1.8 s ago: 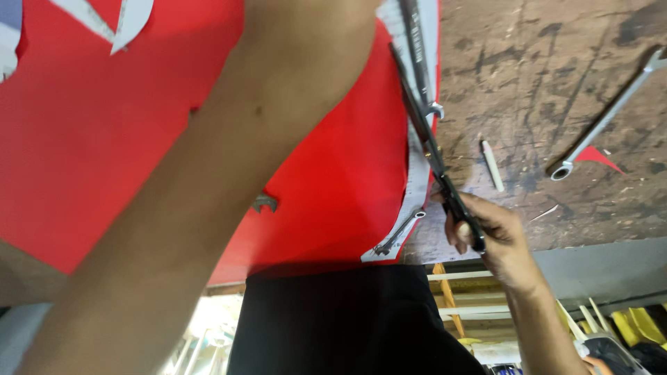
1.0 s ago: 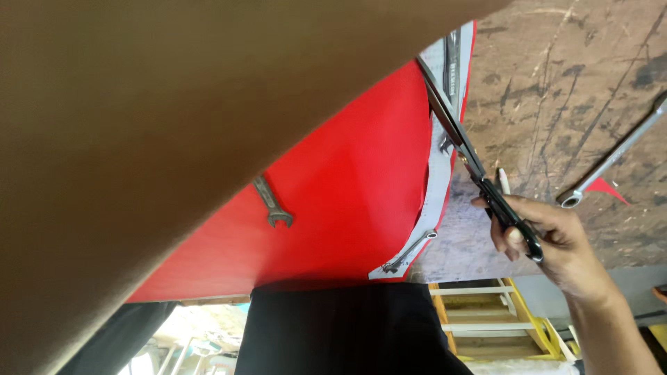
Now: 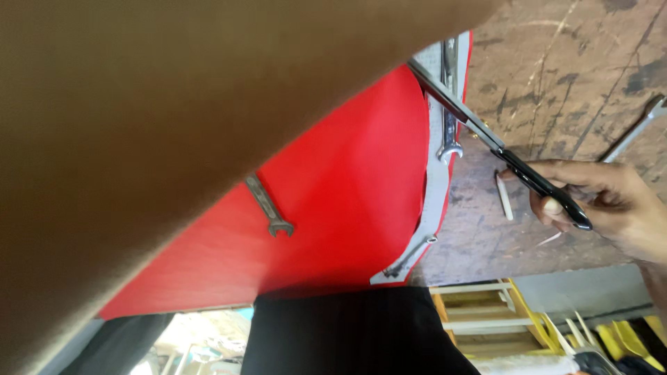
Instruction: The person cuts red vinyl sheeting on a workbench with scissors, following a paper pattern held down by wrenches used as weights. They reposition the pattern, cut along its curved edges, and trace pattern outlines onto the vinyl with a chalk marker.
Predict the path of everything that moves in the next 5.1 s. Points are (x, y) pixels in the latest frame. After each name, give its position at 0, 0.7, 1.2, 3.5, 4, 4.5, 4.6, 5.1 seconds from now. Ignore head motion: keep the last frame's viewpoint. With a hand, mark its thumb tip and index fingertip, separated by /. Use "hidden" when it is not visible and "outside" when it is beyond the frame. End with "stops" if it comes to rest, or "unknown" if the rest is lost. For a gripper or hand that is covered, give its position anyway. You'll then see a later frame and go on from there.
black-handled scissors: (496, 146) (506, 128) (525, 99) (351, 180) (466, 235) (640, 188) outside outside
small silver wrench: (411, 255) (411, 255) (411, 255) (411, 255) (411, 255) (411, 255) (411, 255) (416, 234)
large red vinyl sheet: (297, 198) (297, 198) (297, 198) hidden (156, 154) stops
left hand: (363, 40)/(375, 31) (333, 79)/(346, 67) (290, 150)/(301, 134) unknown
right hand: (543, 204)/(516, 178) (550, 191)/(518, 157) (565, 169)/(521, 144) (351, 231)/(347, 205) (432, 256)/(428, 241) (568, 153)/(591, 136) (597, 119)/(631, 101) (549, 110)/(572, 75)

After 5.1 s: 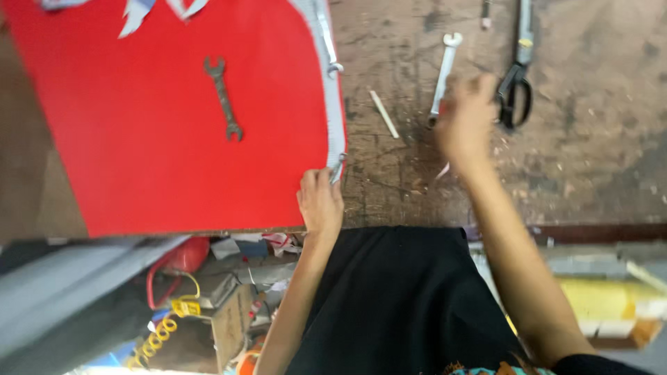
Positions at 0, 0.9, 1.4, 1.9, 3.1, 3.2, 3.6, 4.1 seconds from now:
small silver wrench: (339, 167) (245, 159) stops
long shiny wrench: (326, 33) (326, 33) (372, 53) (386, 68) stops
curved paper pattern: (331, 89) (331, 89) (335, 97) (357, 87) (310, 127) (274, 122) (286, 138) (286, 138)
curved red vinyl strip: (343, 104) (343, 104) (345, 100) (354, 103) (362, 111) (361, 106) (359, 105) (356, 101)
white chalk marker: (385, 114) (349, 57) hidden hidden (379, 123) (382, 121) (380, 118) (388, 161)
left hand: (340, 181)/(330, 169) (301, 144)/(286, 128) (357, 147)/(338, 118) (381, 157)/(362, 134) (315, 128)/(291, 87) (279, 121)/(250, 81) (360, 182)/(371, 144) (375, 168)/(384, 114)
right hand: (451, 108)/(454, 79) (352, 52)/(340, 35) (366, 60)/(380, 38) (360, 99)/(367, 66) (373, 121)/(379, 92) (376, 115)/(381, 89) (372, 118)/(380, 88) (396, 161)/(391, 151)

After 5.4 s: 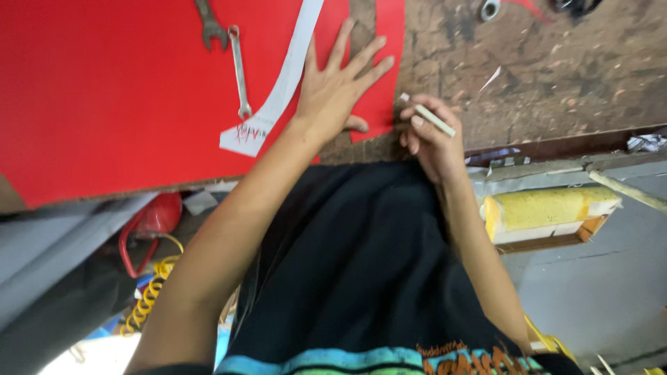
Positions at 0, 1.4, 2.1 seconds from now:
white chalk marker: (429, 117) (399, 127) (405, 122)
right hand: (421, 117)/(411, 99) (385, 122)/(382, 117) (391, 119)/(389, 114)

